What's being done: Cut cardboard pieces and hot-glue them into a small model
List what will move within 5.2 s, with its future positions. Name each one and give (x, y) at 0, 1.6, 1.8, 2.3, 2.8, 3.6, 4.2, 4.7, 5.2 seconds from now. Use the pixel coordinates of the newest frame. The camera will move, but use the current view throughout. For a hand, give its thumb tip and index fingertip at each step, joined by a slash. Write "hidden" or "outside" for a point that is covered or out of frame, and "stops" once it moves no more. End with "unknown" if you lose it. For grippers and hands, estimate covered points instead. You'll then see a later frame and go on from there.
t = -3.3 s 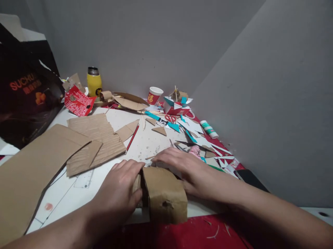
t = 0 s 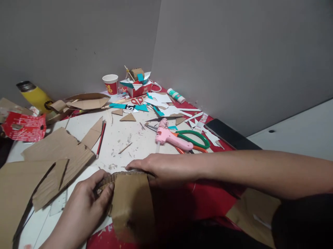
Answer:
cardboard boat model with arched roof: (130, 201) (126, 184) (128, 181) (125, 186) (123, 181) (124, 179) (124, 176) stops
right hand: (146, 186)/(129, 177) (141, 171)/(121, 156) (137, 154)/(130, 144) (132, 191)/(138, 186) (129, 195)/(144, 199) (143, 187)/(153, 198) (134, 180)/(145, 185) (133, 178)/(141, 175) (133, 168)/(141, 166)

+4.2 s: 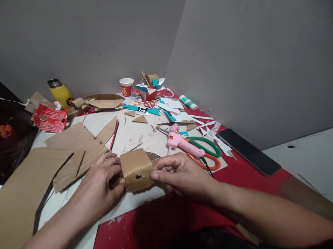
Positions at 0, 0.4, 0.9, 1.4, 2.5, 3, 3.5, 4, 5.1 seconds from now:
cardboard boat model with arched roof: (137, 171) (138, 170) (141, 167) (139, 167) (137, 164) (137, 167) (132, 169) (133, 168) (131, 165)
left hand: (124, 179)/(125, 184) (126, 176)/(123, 177) unknown
right hand: (148, 174)/(158, 181) (150, 171)/(155, 171) (152, 161)/(156, 162) (150, 168)/(154, 166) (149, 169)/(146, 169) (154, 176)/(151, 169) (137, 180)/(125, 167) (141, 181)/(126, 164) (142, 168)/(128, 163)

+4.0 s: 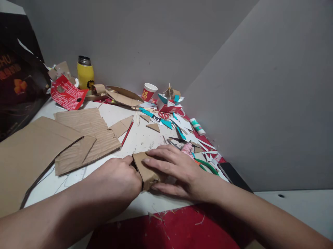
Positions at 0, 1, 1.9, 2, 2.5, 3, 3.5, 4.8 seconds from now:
cardboard boat model with arched roof: (147, 171) (146, 167) (147, 168) (148, 169) (146, 172) (147, 173) (143, 155) (163, 197)
right hand: (157, 187)/(147, 164) (166, 174)/(153, 164) (162, 185)/(153, 185) (162, 188)/(153, 187) (166, 192)/(156, 189) (177, 200)/(164, 194) (196, 154)/(190, 140) (164, 184)/(153, 179)

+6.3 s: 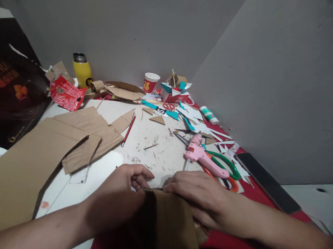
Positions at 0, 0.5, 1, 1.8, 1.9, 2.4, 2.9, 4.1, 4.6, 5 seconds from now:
cardboard boat model with arched roof: (165, 221) (166, 223) (165, 222) (162, 208) (164, 204) (165, 187) (169, 186) (159, 164) stops
red and white paper cup: (151, 82) (151, 82) (151, 82) (151, 82) (151, 82) (151, 82) (151, 82) (151, 82) (151, 82) (148, 75)
left hand: (149, 198)/(154, 183) (148, 200)/(155, 183) (150, 198)/(155, 182) (143, 187)/(149, 174) (143, 184)/(149, 172) (140, 162)/(140, 156) (132, 172)/(158, 166) (143, 151)/(138, 132) (140, 157)/(141, 139) (137, 159)/(140, 140)
right hand: (181, 199)/(164, 196) (174, 197)/(163, 202) (173, 200)/(164, 197) (178, 189)/(168, 185) (190, 195)/(175, 187) (199, 193)/(192, 181) (195, 185)/(195, 150) (180, 194)/(163, 173) (177, 84)/(173, 89) (145, 78)/(147, 75)

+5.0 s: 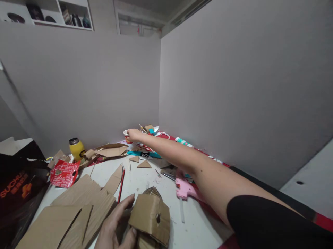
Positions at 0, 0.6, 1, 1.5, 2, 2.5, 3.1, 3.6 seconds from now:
cardboard boat model with arched roof: (150, 221) (149, 223) (148, 226) (149, 224) (148, 224) (138, 236) stops
thin wooden toothpick: hidden hidden hidden hidden (131, 128) (117, 200) (122, 204) (122, 209)
left hand: (132, 222)/(133, 198) (134, 227)/(137, 200) (131, 234)/(138, 202) (132, 233)/(138, 202) (135, 234)/(138, 201) (117, 197)/(121, 198) (124, 205)/(128, 216) (120, 215)/(126, 222)
right hand: (126, 138)/(127, 135) (127, 138)/(129, 135) (127, 137)/(129, 134) (128, 129)/(130, 127) (126, 124)/(128, 122) (116, 191)/(113, 188) (127, 203)/(126, 204) (131, 208)/(134, 212)

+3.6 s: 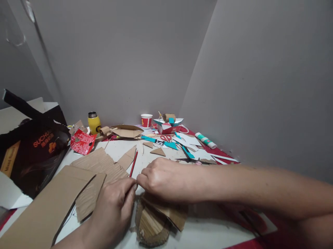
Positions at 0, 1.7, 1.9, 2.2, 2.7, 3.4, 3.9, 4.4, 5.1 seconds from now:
cardboard boat model with arched roof: (159, 218) hidden hidden hidden (184, 220) (188, 212) (182, 208) (180, 202) (183, 199)
pink hot glue gun: hidden (204, 182) (203, 181) (209, 179) (220, 176) (212, 175) (285, 174) (261, 208) outside
thin wooden toothpick: (136, 183) hidden hidden hidden hidden hidden hidden hidden (152, 199)
right hand: (146, 184)/(148, 188) (222, 196)/(212, 178) (220, 193)/(209, 177) unknown

